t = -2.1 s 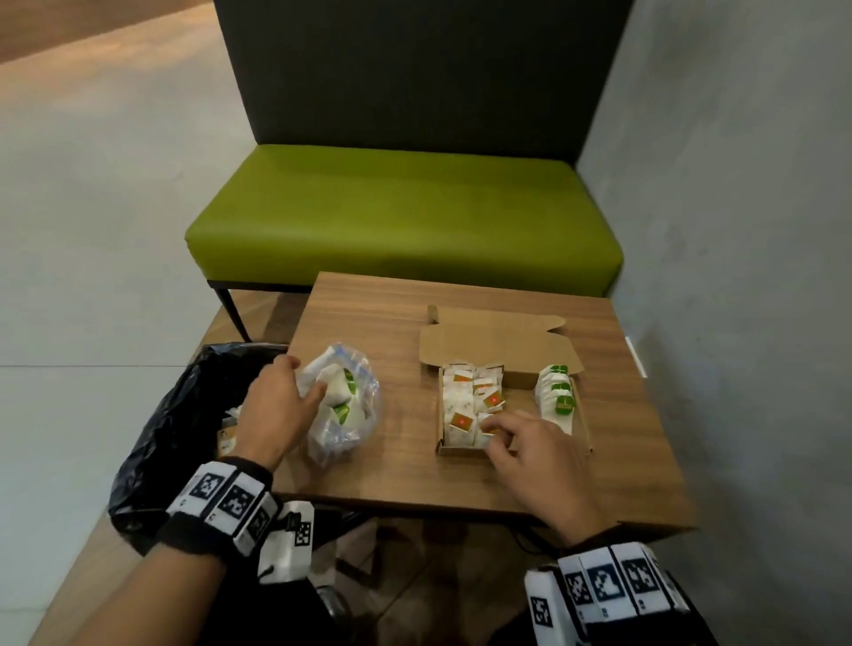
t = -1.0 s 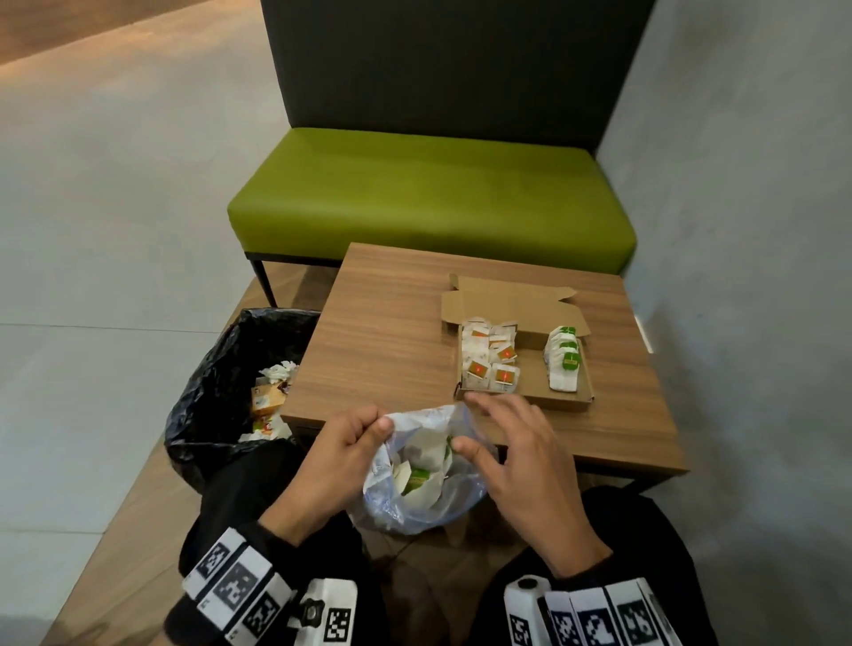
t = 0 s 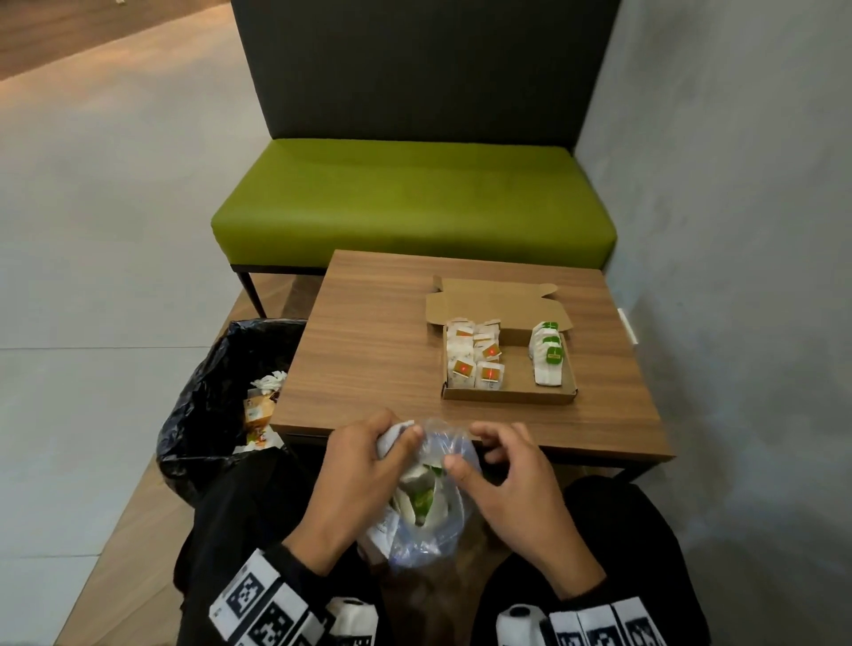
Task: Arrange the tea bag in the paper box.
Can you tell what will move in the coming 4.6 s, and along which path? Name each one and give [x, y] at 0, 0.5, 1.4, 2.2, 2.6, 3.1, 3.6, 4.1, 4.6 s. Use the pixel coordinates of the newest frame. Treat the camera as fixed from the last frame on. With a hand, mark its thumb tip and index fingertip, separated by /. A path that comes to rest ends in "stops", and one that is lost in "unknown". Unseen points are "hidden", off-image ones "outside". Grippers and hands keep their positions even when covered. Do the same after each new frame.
clear plastic bag of tea bags: [423, 495] [434, 496] [422, 462] [428, 479] [419, 446] [386, 383] [365, 379] stops
left hand: [421, 427]/[408, 456] [399, 435]/[422, 465] [375, 419]/[401, 451] [433, 446]/[414, 394] [376, 420]/[396, 424] [347, 385]/[360, 350] [354, 391]/[355, 355] [353, 383]/[348, 341] [353, 386]/[352, 339]
right hand: [446, 456]/[465, 431] [480, 452]/[458, 470] [469, 450]/[462, 446] [473, 426]/[459, 432] [443, 422]/[443, 391] [425, 383]/[411, 362] [364, 384]/[354, 350] [358, 391]/[358, 363] [363, 390]/[369, 374]

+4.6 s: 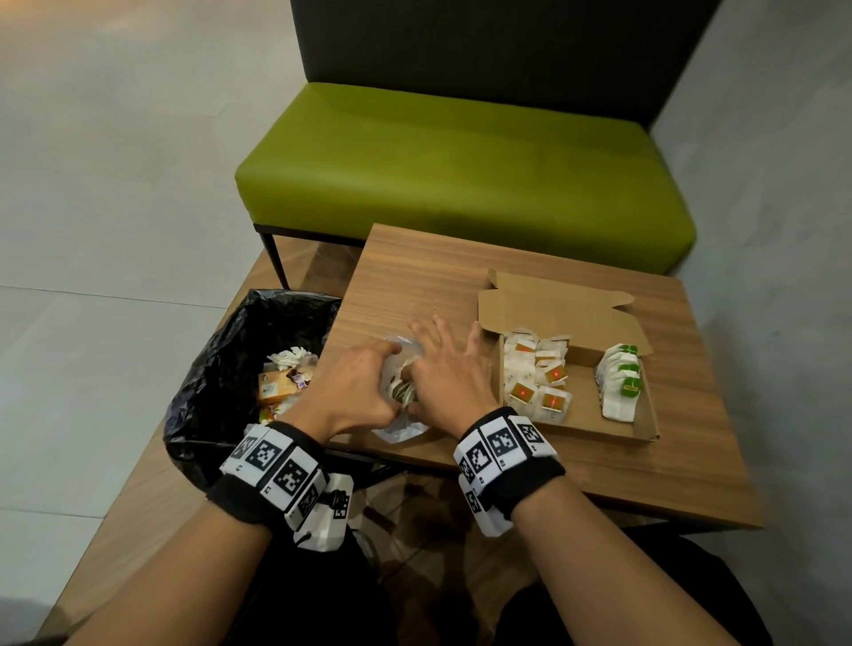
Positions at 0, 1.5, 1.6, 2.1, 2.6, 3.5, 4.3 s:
clear plastic bag of tea bags: [401, 389] [404, 339] stops
white tea bag with green tag: hidden [435, 388] [430, 389] [460, 414] [529, 407] [629, 404] [642, 408]
white tea bag with green tag: hidden [484, 411] [479, 419] [467, 448] [490, 423] [475, 447] [490, 423]
white tea bag with green tag: hidden [476, 430] [471, 438] [474, 460] [497, 452] [490, 452] [490, 452]
left hand: [393, 405]/[394, 343] [429, 385]/[434, 394] [423, 388]/[431, 400] [449, 406]/[458, 425] [512, 413]/[520, 410] [493, 472]/[482, 426] [476, 423]/[491, 428]
right hand: [403, 408]/[411, 387] [476, 404]/[480, 398] [471, 408]/[476, 404] [470, 393]/[473, 366] [535, 398]/[533, 392] [634, 393]/[638, 378] [490, 418]/[487, 392]

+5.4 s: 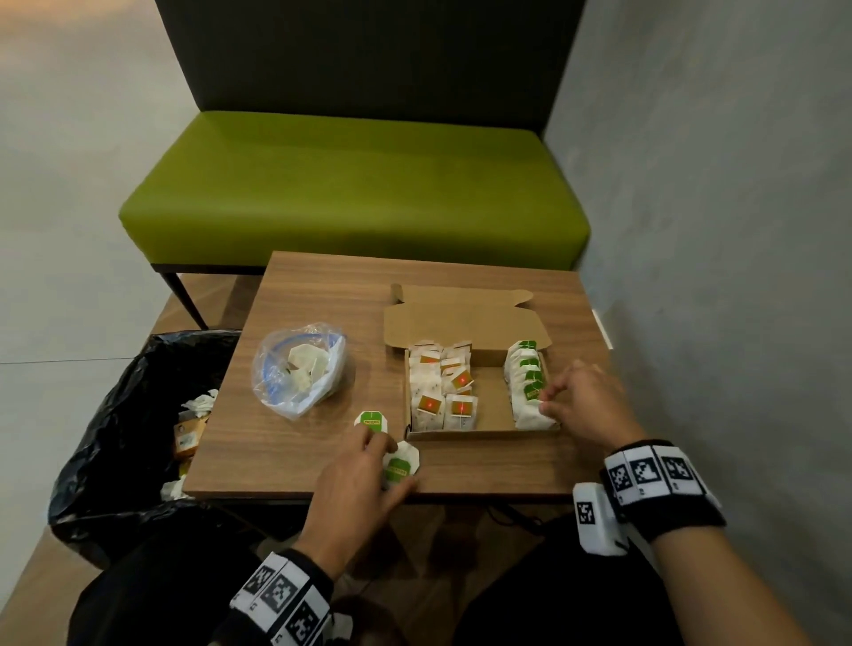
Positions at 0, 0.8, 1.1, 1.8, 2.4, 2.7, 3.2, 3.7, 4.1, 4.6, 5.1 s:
white tea bag with green tag: [399, 464] [390, 464] [401, 449] [503, 391] [529, 412] stops
white tea bag with green tag: [371, 425] [371, 425] [371, 425] [364, 424] [362, 425] [362, 425] [367, 427] [368, 439] [364, 452] [386, 460] [409, 461]
left hand: [420, 474]/[404, 444] [396, 465]/[380, 449] [401, 455]/[404, 453] [376, 424]/[374, 417] [366, 431]/[359, 423] [366, 430]/[356, 419] [377, 434]/[360, 420] [372, 450]/[359, 413] [373, 457]/[369, 448] [391, 466]/[386, 428] [393, 461]/[381, 423]
right hand: [536, 405]/[536, 401] [415, 469]/[421, 453] [408, 448]/[405, 447] [506, 391]/[499, 382] [538, 403]/[535, 396] [534, 409]/[536, 383] [519, 398]/[530, 374] [404, 438]/[407, 415] [396, 466]/[399, 448] [410, 433]/[399, 424] [416, 481]/[416, 462]

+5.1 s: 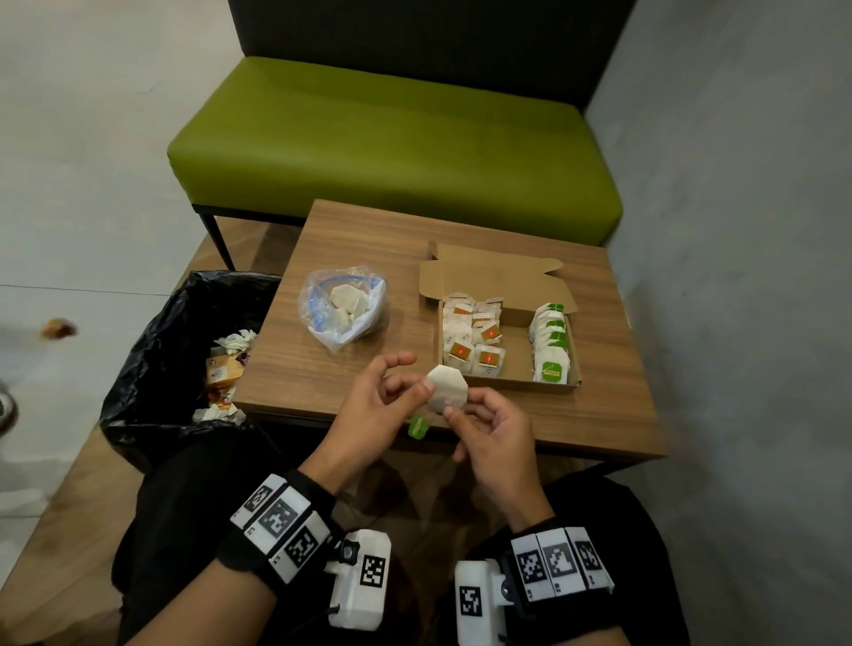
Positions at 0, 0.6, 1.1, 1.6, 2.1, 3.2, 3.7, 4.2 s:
white tea bag with green tag: [446, 388] [460, 404] [456, 407] [444, 422] [454, 456] [471, 410] [523, 319] [514, 317]
left hand: [431, 386]/[419, 356] [451, 398]/[458, 397] [449, 400]/[454, 400] [438, 409]/[446, 412] [450, 444]/[454, 451] [467, 409]/[479, 402] [467, 392]/[465, 352] [459, 394]/[464, 357]
right hand: [448, 409]/[449, 394] [423, 465]/[426, 436] [415, 462]/[422, 451] [460, 437]/[447, 422] [465, 413]/[470, 394] [475, 401]/[474, 394] [529, 310]/[527, 308] [522, 305]/[521, 302]

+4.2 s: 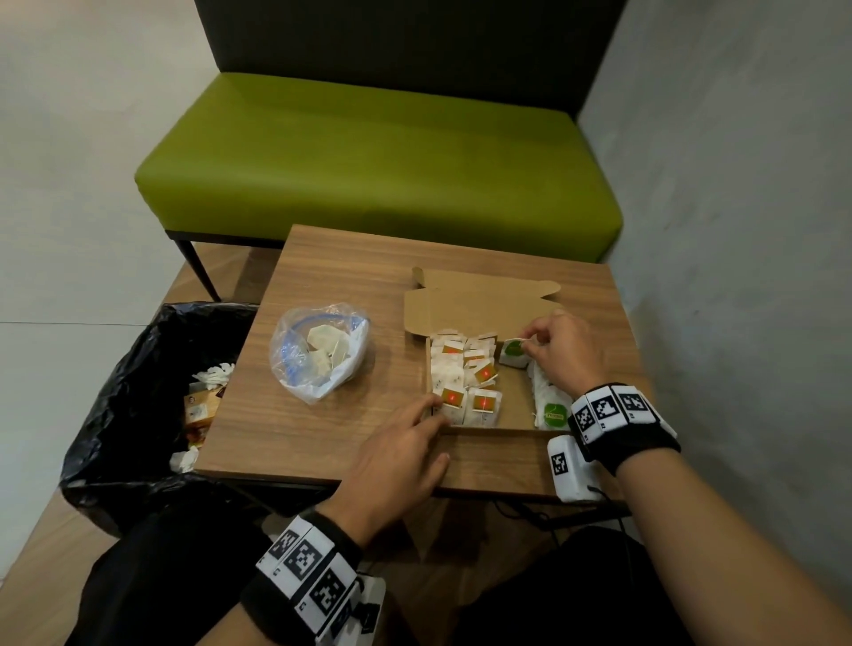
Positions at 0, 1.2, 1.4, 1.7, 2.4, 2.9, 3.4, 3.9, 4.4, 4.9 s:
clear plastic bag of tea bags: [319, 352] [325, 396] [324, 403] [324, 409] [307, 405] [292, 407] [286, 381] [267, 380] [232, 442] [232, 442]
tangled bunch of green-tagged tea bags: hidden hidden hidden hidden hidden [329, 401] [402, 352] [451, 294] [431, 325] [419, 314]
left hand: [454, 451]/[459, 405] [322, 407]/[314, 409] [325, 424]/[312, 379] [330, 434]/[301, 373] [335, 434]/[300, 379] [327, 432]/[291, 373] [316, 394]/[294, 348] [314, 376]/[299, 346] [412, 416]/[412, 378] [394, 398]/[402, 386]
right hand: [522, 339]/[520, 335] [354, 396]/[356, 378] [366, 404]/[350, 396] [371, 410]/[354, 378] [332, 410]/[343, 378] [316, 403]/[330, 391] [404, 352]/[403, 376] [448, 295]/[440, 301] [427, 329]/[417, 333] [415, 317]/[404, 320]

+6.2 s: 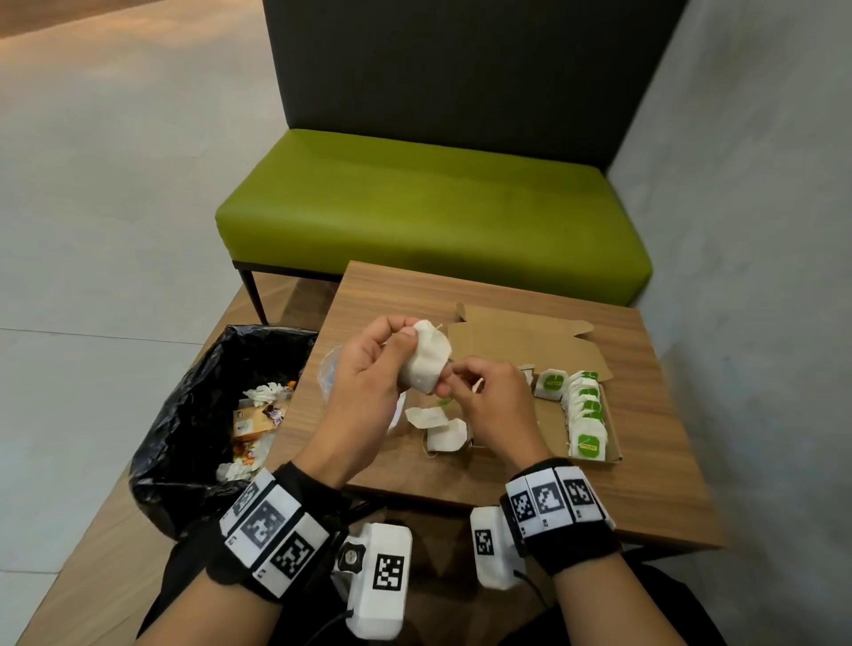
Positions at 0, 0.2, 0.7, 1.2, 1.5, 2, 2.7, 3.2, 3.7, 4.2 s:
tangled bunch of green-tagged tea bags: [427, 366] [422, 354] [428, 357] [400, 351] [425, 395] [471, 430] [502, 506] [525, 523] [529, 532] [525, 540]
left hand: [408, 329]/[429, 335] [401, 317]/[421, 317] [412, 319]/[418, 296] [392, 322]/[384, 285] [370, 361]/[384, 360] [469, 442]/[456, 467] [503, 488]/[501, 514] [510, 508]/[511, 512] [512, 514]/[509, 526] [515, 524]/[501, 539]
right hand: [441, 372]/[438, 373] [444, 368]/[444, 368] [464, 398]/[456, 380] [415, 398]/[413, 407] [451, 373]/[447, 396] [479, 416]/[482, 428] [512, 487]/[505, 484] [550, 530]/[546, 517] [560, 527]/[555, 522] [567, 524]/[565, 517]

